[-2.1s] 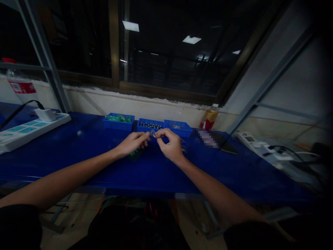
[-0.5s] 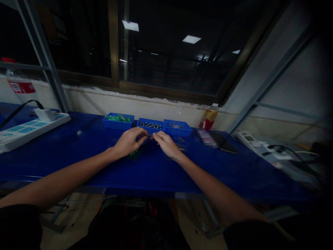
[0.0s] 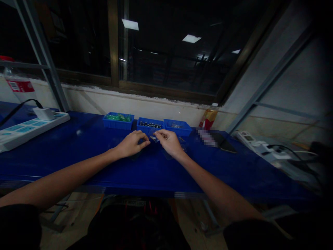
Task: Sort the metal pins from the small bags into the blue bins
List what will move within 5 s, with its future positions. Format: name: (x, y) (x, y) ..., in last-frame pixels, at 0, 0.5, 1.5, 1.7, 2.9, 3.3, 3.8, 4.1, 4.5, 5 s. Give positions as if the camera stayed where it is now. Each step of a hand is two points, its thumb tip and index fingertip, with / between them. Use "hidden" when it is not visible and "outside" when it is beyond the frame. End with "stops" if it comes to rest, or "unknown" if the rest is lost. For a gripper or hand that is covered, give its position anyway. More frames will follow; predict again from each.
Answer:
small clear plastic bag: (153, 138) (149, 138) (148, 137) (148, 142) (152, 136) (149, 138) (148, 134) (149, 138) (151, 136) (160, 117)
left hand: (150, 142)/(149, 143) (148, 134)/(145, 137) (146, 129)/(147, 139) (148, 135)/(147, 138) (152, 144)/(153, 143) (148, 131)/(149, 140) (147, 134)/(147, 133) (145, 136)/(150, 137) (144, 134)/(149, 136) (147, 129)/(150, 128)
right hand: (155, 133)/(153, 136) (155, 138)/(149, 136) (153, 137)/(150, 135) (154, 140)/(147, 138) (156, 134)/(155, 135) (155, 139)/(150, 140) (154, 142)/(148, 142) (152, 142)/(148, 140) (156, 133)/(153, 141) (164, 118)/(162, 122)

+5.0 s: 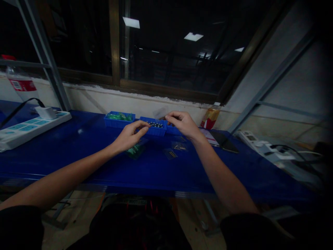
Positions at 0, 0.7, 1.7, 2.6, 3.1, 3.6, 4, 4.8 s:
small clear plastic bag: (161, 117) (153, 132) (150, 137) (164, 122) (189, 123) hidden hidden hidden
left hand: (148, 128)/(151, 128) (150, 130)/(150, 138) (143, 137)/(149, 137) (148, 136)/(146, 138) (143, 145)/(142, 142) (144, 128)/(143, 131) (145, 126)/(145, 133) (144, 132)/(146, 131)
right hand: (165, 117)/(163, 121) (156, 134)/(150, 131) (151, 136)/(150, 138) (169, 123)/(167, 122) (188, 121)/(188, 120) (155, 131)/(152, 132) (153, 135)/(152, 135) (153, 133)/(149, 136)

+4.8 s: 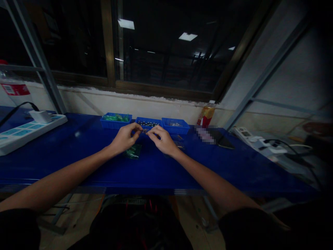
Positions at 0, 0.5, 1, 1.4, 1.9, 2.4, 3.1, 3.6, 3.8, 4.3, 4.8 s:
small clear plastic bag: (145, 131) (148, 133) (146, 129) (147, 136) (146, 135) (143, 136) (149, 132) (142, 135) (138, 136) (141, 133) (148, 136)
left hand: (140, 132)/(143, 131) (148, 143)/(149, 141) (143, 131)/(143, 133) (143, 136)/(148, 135) (143, 138)/(147, 139) (144, 132)/(143, 138) (146, 137)/(148, 138) (142, 126)/(144, 136) (142, 131)/(140, 134) (140, 126)/(139, 126) (145, 135)/(147, 132)
right hand: (149, 133)/(146, 135) (151, 132)/(149, 133) (148, 137)/(143, 131) (150, 128)/(145, 137) (149, 134)/(147, 139) (148, 136)/(143, 135) (149, 129)/(148, 139) (143, 141)/(140, 134) (140, 148)/(135, 137) (151, 132)/(150, 136) (147, 139)/(149, 140)

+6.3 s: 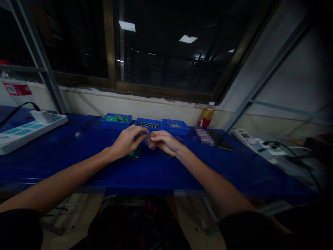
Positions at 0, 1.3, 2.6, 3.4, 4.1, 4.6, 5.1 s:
small clear plastic bag: (148, 140) (146, 131) (146, 135) (146, 132) (179, 114) (186, 124) hidden
small bag of green parts: (134, 153) (134, 153) (134, 153) (134, 153) (135, 156) (134, 155) (142, 140)
left hand: (145, 136)/(148, 133) (144, 133)/(143, 127) (146, 137)/(145, 136) (143, 135)/(145, 133) (139, 158)/(141, 150) (137, 161)/(137, 151) (146, 138)/(141, 138)
right hand: (150, 138)/(150, 140) (146, 138)/(147, 128) (149, 139)/(146, 135) (148, 134)/(147, 134) (181, 116)/(179, 114) (186, 123)/(186, 123) (157, 129)/(156, 131)

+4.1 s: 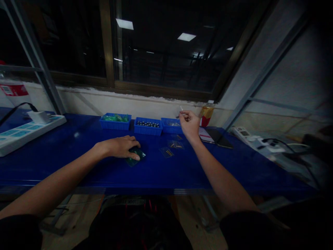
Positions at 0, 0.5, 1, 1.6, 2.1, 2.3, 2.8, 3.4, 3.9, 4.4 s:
small clear plastic bag: (179, 113) (186, 122) hidden hidden hidden hidden hidden hidden hidden hidden
small bag of green parts: (135, 156) (134, 155) (142, 140) (146, 140) (150, 132) (153, 128) (142, 132) (144, 130) (148, 134) (150, 130)
left hand: (139, 158)/(141, 150) (137, 161)/(137, 151) (146, 137)/(141, 138) (146, 141)/(142, 142) (147, 142)/(148, 132) (145, 138)/(146, 134) (139, 124)/(141, 135) (141, 129)/(142, 130) (142, 137)/(147, 136) (146, 132)/(147, 136)
right hand: (181, 114)/(179, 113) (186, 122)/(185, 122) (157, 129)/(156, 130) (149, 143)/(148, 143) (156, 133)/(155, 132) (158, 129)/(158, 128) (148, 138)/(145, 138) (147, 139)/(146, 135) (150, 128)/(146, 136) (151, 132)/(149, 131)

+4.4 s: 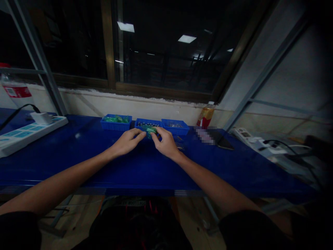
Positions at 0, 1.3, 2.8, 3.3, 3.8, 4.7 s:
small bag of green parts: (150, 131) (149, 134) (148, 136) (152, 139) (148, 144) (152, 137)
left hand: (146, 133)/(147, 137) (147, 142)/(150, 141) (141, 135)/(141, 133) (139, 134)/(142, 138) (146, 139)/(144, 148) (145, 139)/(149, 140)
right hand: (152, 133)/(149, 132) (149, 133)/(148, 138) (155, 127)/(148, 134) (150, 140)/(153, 137) (147, 149)/(153, 148) (155, 131)/(152, 138)

